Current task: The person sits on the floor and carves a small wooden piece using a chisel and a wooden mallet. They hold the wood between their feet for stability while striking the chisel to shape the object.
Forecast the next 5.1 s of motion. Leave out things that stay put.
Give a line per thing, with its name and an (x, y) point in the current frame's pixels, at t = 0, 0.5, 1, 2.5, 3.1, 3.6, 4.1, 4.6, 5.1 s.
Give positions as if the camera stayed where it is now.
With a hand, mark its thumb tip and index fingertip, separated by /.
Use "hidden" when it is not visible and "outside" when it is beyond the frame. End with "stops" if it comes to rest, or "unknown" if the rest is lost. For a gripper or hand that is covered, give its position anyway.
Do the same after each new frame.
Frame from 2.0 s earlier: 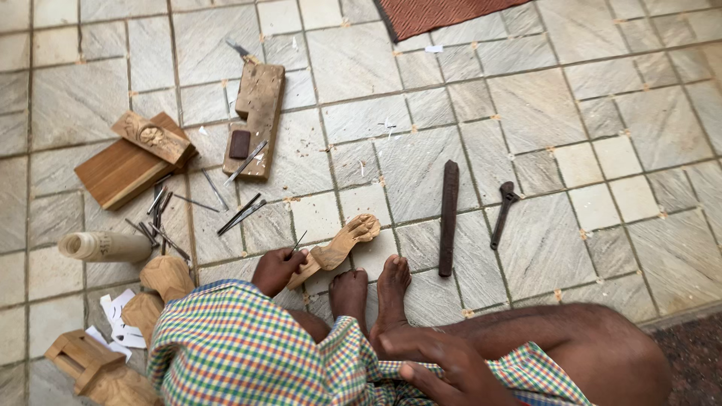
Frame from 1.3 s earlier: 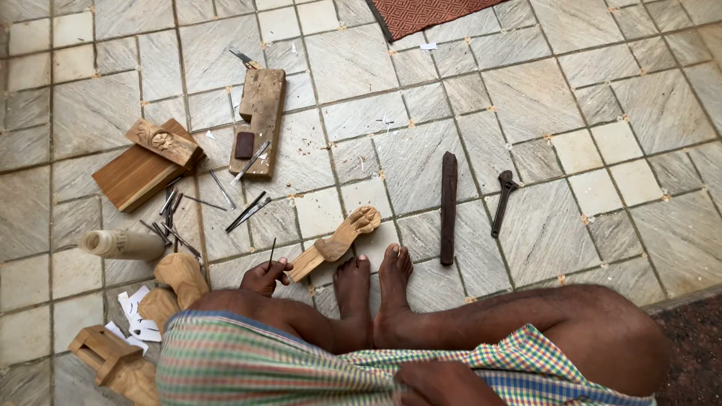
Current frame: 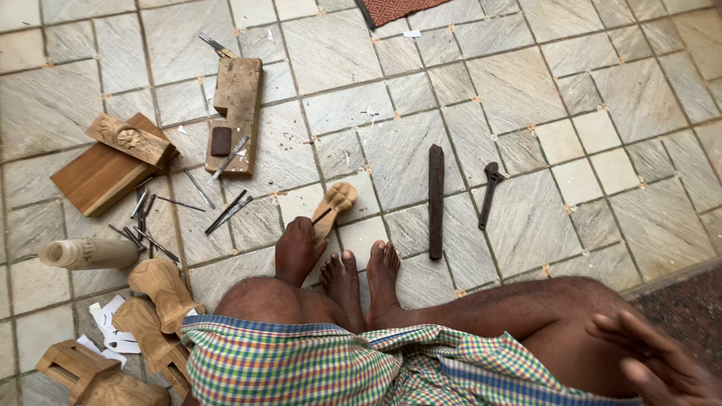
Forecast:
carved wooden paw-shaped leg: (327, 220) (305, 194) (311, 214) (340, 227) (344, 253) stops
dark wooden mallet bar: (435, 202) (435, 202) (435, 202) (435, 202) (435, 202) (444, 204) (441, 191) (335, 128) (333, 143)
thin dark metal chisel: (319, 218) (291, 247) (266, 274) (338, 224) (316, 206) (300, 192) (315, 188) (321, 181) (322, 183)
left hand: (325, 242)/(310, 232) (314, 211)/(291, 210) (272, 275)/(263, 278) (357, 254)/(332, 241) (325, 246)/(319, 254) (307, 196)/(310, 194) (320, 197)/(319, 192) (325, 191)/(326, 186) (326, 192)/(328, 189)
right hand: (626, 358)/(621, 314) (571, 350)/(573, 331) (607, 349)/(616, 327) (551, 307)/(543, 282) (540, 245)/(523, 235) (446, 235)/(464, 213) (447, 218)/(456, 208) (339, 156)/(336, 119) (365, 174)/(352, 148)

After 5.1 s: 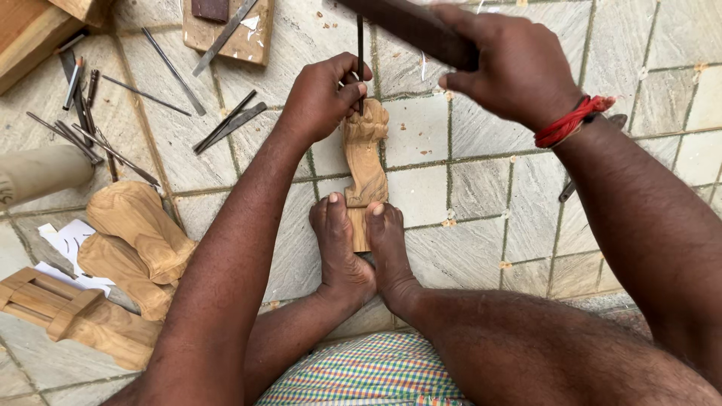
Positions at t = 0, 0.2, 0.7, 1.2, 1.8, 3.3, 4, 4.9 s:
dark wooden mallet bar: (434, 36) (473, 29) (437, 34) (450, 48) (487, 53) (443, 36) (464, 36) (445, 53)
thin dark metal chisel: (361, 63) (362, 62) (367, 64) (366, 64) (351, 58) (366, 74) (344, 73) (374, 68)
left hand: (365, 85)/(368, 76) (366, 84)/(368, 77) (370, 85)/(371, 76) (369, 88)/(370, 79) (356, 78)/(358, 66) (367, 96)/(367, 88) (354, 92)/(351, 84) (370, 85)/(370, 81)
right hand: (447, 82)/(444, 17) (436, 62)/(449, 9) (445, 84)/(449, 7) (437, 91)/(446, 10) (454, 81)/(475, 6) (449, 90)/(459, 12) (457, 85)/(477, 4) (457, 101)/(465, 34)

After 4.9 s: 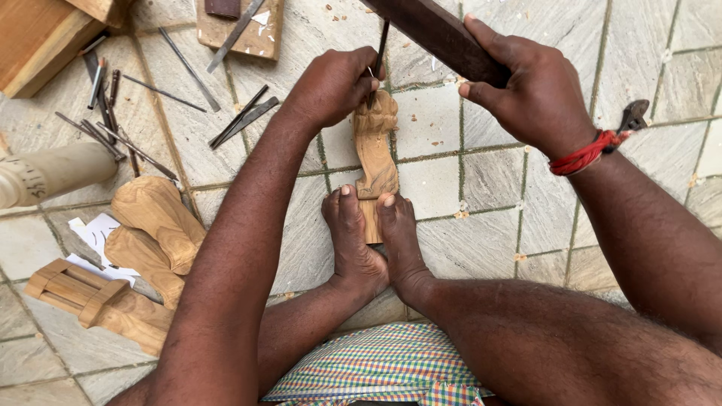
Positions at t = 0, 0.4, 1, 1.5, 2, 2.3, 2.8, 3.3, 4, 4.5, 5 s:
dark wooden mallet bar: (451, 43) (459, 42) (453, 47) (450, 52) (487, 45) (499, 52) (492, 66) (494, 109) (500, 124) (498, 127) (496, 121)
thin dark metal chisel: (378, 61) (380, 58) (386, 68) (382, 68) (341, 77) (327, 41) (320, 77) (307, 113) (341, 116) stops
flat steel chisel: (247, 121) (247, 121) (247, 121) (247, 121) (247, 121) (247, 121) (247, 121) (247, 121) (247, 121) (247, 121) (227, 126)
left hand: (374, 79)/(375, 74) (378, 79)/(375, 75) (379, 83)/(378, 83) (375, 89)/(374, 87) (355, 105)/(352, 97) (347, 60)/(340, 50) (338, 86)/(330, 74) (320, 136)/(314, 126) (235, 120)/(230, 110) (273, 123)/(271, 110) (254, 117)/(252, 112)
right hand: (463, 93)/(471, 23) (465, 87)/(475, 16) (461, 100)/(472, 32) (464, 100)/(473, 31) (475, 89)/(495, 13) (484, 89)/(504, 17) (482, 101)/(495, 46) (485, 141)/(522, 92) (484, 146)/(529, 97) (480, 148)/(526, 97) (480, 143)/(525, 92)

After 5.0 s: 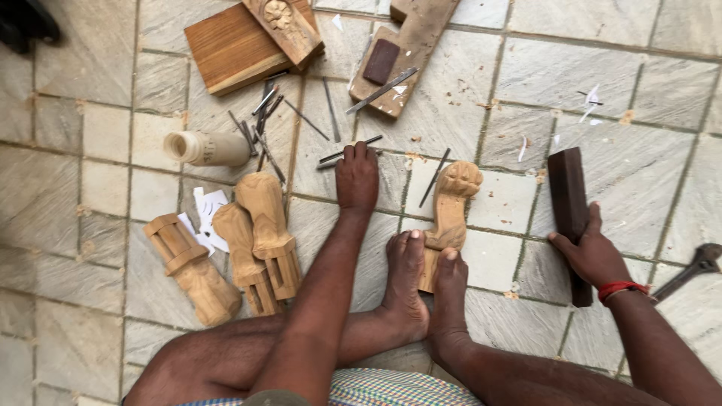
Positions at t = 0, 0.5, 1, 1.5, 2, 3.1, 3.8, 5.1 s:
dark wooden mallet bar: (571, 223) (576, 230) (583, 238) (581, 201) (503, 267) (502, 278) (501, 278) (489, 280)
flat steel chisel: (344, 161) (435, 194) (478, 201) (474, 209) (468, 211) stops
left hand: (368, 160)/(367, 157) (440, 159)/(433, 146) (483, 235)/(488, 218) (473, 231)/(497, 225) (463, 222)/(478, 217) (465, 219)/(479, 215) (465, 213)/(479, 212) (460, 222)/(474, 223)
right hand: (551, 238)/(603, 206) (563, 252)/(608, 214) (597, 245)/(571, 246) (561, 234)/(588, 217) (517, 266)/(528, 246) (517, 266)/(529, 260) (517, 272)/(532, 257) (508, 282)/(523, 261)

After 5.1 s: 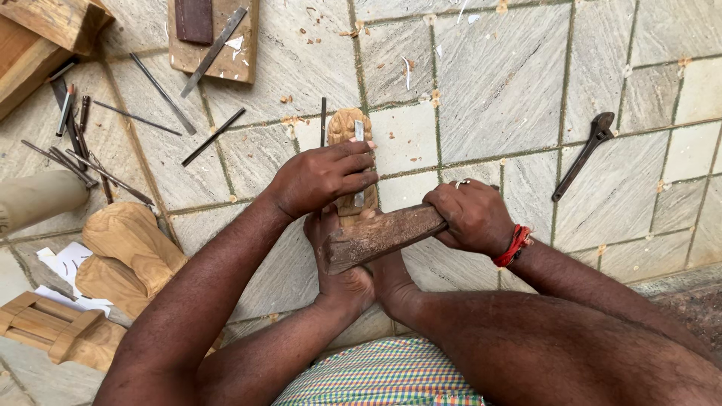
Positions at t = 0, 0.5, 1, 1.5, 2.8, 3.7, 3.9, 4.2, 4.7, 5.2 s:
dark wooden mallet bar: (404, 228) (406, 221) (408, 222) (404, 223) (413, 232) (433, 232) (421, 205) (425, 206) (420, 204) (428, 209)
flat steel chisel: (359, 162) (362, 161) (363, 161) (362, 158) (376, 172) (377, 166) (373, 163) (374, 162) (371, 158) (371, 157)
left hand: (357, 177)/(372, 173) (361, 176)/(375, 173) (361, 174)/(376, 171) (358, 167)/(374, 167) (389, 182)/(400, 172) (382, 174)/(401, 160) (377, 169)/(397, 153) (379, 173)/(398, 159) (376, 166)/(394, 153) (377, 164)/(392, 156)
right hand: (423, 223)/(431, 198) (423, 221)/(435, 197) (426, 220)/(436, 195) (424, 219)/(434, 196) (432, 229)/(437, 203) (441, 215)/(451, 189) (439, 204)/(452, 181) (440, 206)/(455, 181) (434, 206)/(450, 185) (438, 208)/(451, 189)

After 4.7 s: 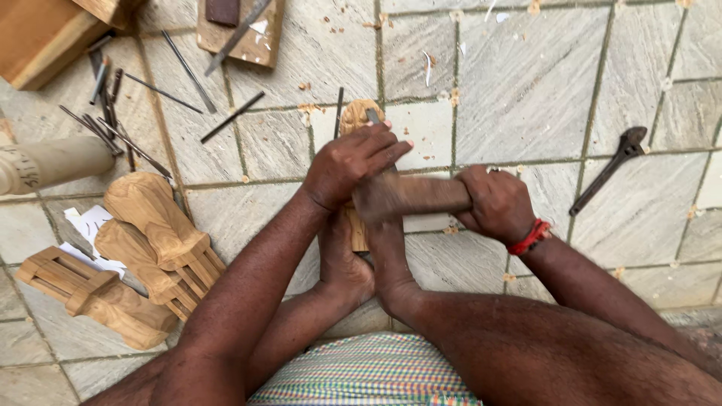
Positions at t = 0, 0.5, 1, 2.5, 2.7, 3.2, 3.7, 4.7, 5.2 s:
carved wooden paw-shaped leg: (360, 174) (360, 174) (360, 174) (353, 158) (382, 139) (448, 139) (435, 135) (423, 146) (423, 146)
dark wooden mallet bar: (429, 195) (436, 201) (435, 211) (520, 137) (517, 138) (517, 142) (499, 171) (504, 176) (533, 170)
flat steel chisel: (382, 143) (382, 142) (379, 138) (342, 151) (349, 151) (365, 153) (382, 155) (358, 133) (383, 147)
left hand: (386, 152)/(406, 141) (387, 151)/(403, 143) (379, 147)/(397, 143) (333, 156)/(335, 123) (363, 163)/(337, 133) (419, 149)/(394, 115) (384, 179)/(385, 134) (373, 147)/(365, 126) (377, 156)/(397, 137)
right hand: (442, 199)/(461, 179) (446, 201)/(461, 182) (438, 205)/(452, 184) (510, 164)/(540, 135) (509, 166)/(539, 135) (508, 168)/(535, 136) (493, 203)/(523, 164) (490, 199)/(531, 164) (519, 186)/(519, 186)

